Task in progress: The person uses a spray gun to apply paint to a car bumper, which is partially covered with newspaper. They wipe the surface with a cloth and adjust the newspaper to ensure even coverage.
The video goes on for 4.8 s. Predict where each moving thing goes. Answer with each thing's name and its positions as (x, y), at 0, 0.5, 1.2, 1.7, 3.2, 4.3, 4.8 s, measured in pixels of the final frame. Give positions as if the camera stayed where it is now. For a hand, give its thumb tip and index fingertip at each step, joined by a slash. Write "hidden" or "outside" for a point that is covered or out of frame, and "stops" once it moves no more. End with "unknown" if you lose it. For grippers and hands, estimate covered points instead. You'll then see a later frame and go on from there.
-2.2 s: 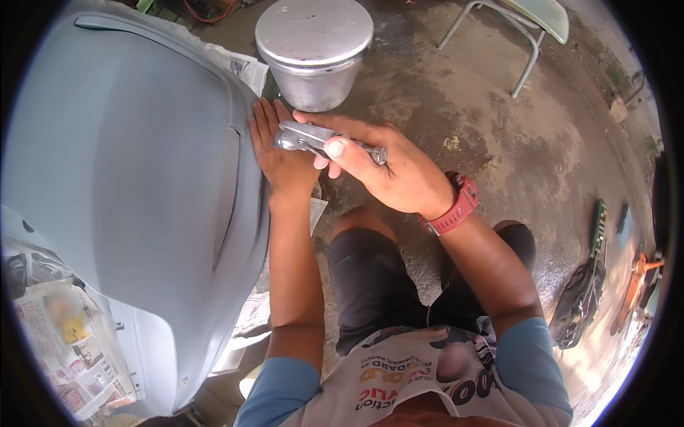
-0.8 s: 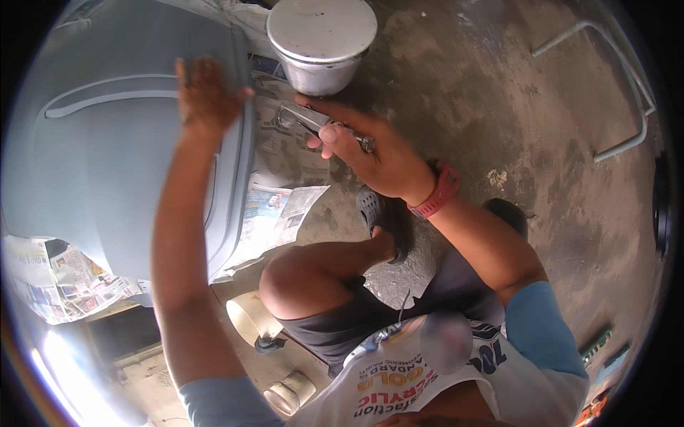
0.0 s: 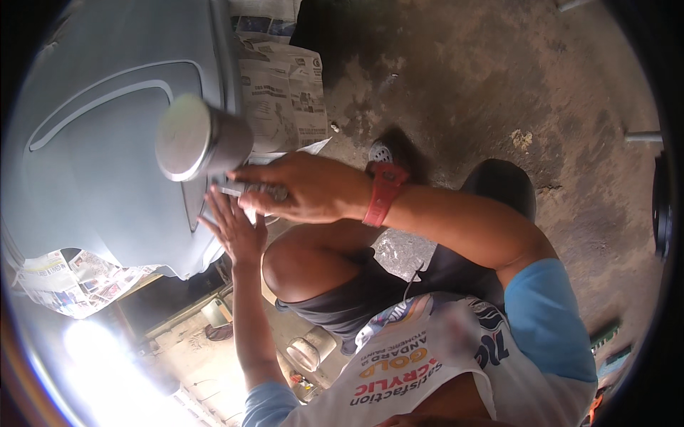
silver spray gun with paint cup: (219, 155) (221, 156) (222, 115) (245, 80) (248, 124) (259, 139) (251, 121)
left hand: (257, 209)/(228, 185) (262, 213)/(226, 195) (261, 194)/(226, 172) (253, 130)/(227, 94) (268, 201)/(226, 181) (267, 195)/(220, 181) (261, 164)/(210, 149)
right hand: (245, 204)/(238, 178) (240, 200)/(235, 182) (239, 164)/(236, 147) (254, 121)/(245, 109) (266, 171)/(253, 151) (269, 171)/(250, 148) (274, 161)/(253, 141)

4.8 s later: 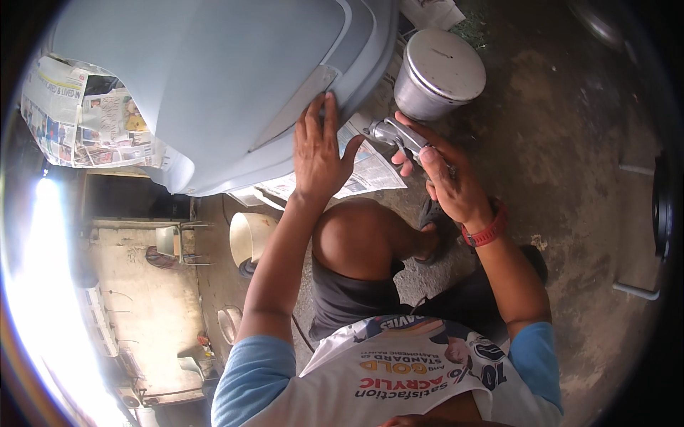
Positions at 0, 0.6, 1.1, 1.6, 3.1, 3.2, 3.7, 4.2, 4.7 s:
silver spray gun with paint cup: (419, 105) (417, 107) (411, 107) (418, 105) (378, 120) (377, 118) (453, 79) (496, 64) (533, 89)
left hand: (357, 137)/(330, 93) (329, 161)/(304, 125) (354, 118)/(325, 89) (326, 135)/(302, 117) (308, 170)/(252, 163) (309, 170)/(255, 163) (361, 166)/(345, 120) (390, 79)/(398, 44) (393, 16)/outside
right hand: (421, 148)/(399, 118) (418, 148)/(396, 121) (415, 148)/(394, 123) (419, 145)/(398, 119) (376, 163)/(362, 134) (377, 160)/(362, 133) (444, 111)/(425, 97) (490, 93)/(466, 63) (520, 133)/(509, 100)

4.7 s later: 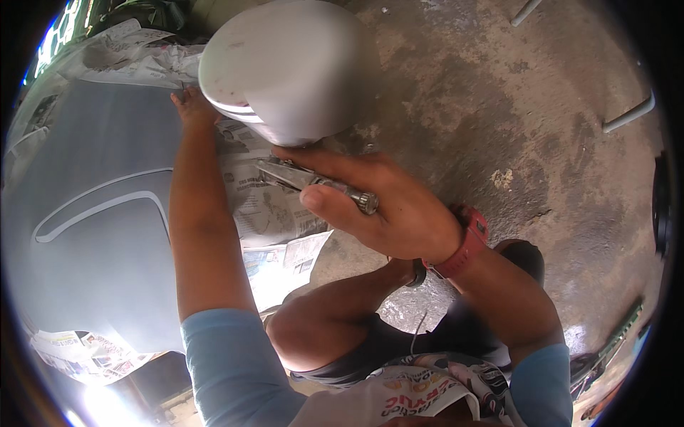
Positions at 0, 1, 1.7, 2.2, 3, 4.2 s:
silver spray gun with paint cup: (291, 123) (238, 251) (244, 266) (240, 321) (248, 320) (246, 304)
left hand: (221, 112)/(200, 89) (271, 314)/(240, 298) (282, 238)/(255, 221) (271, 301)/(253, 298) (281, 280)/(236, 292) (277, 282)/(237, 284)
right hand: (301, 204)/(287, 158) (258, 278)/(247, 264) (240, 276)/(235, 254) (246, 332)/(238, 313) (241, 329)/(247, 311) (240, 314)/(240, 292)

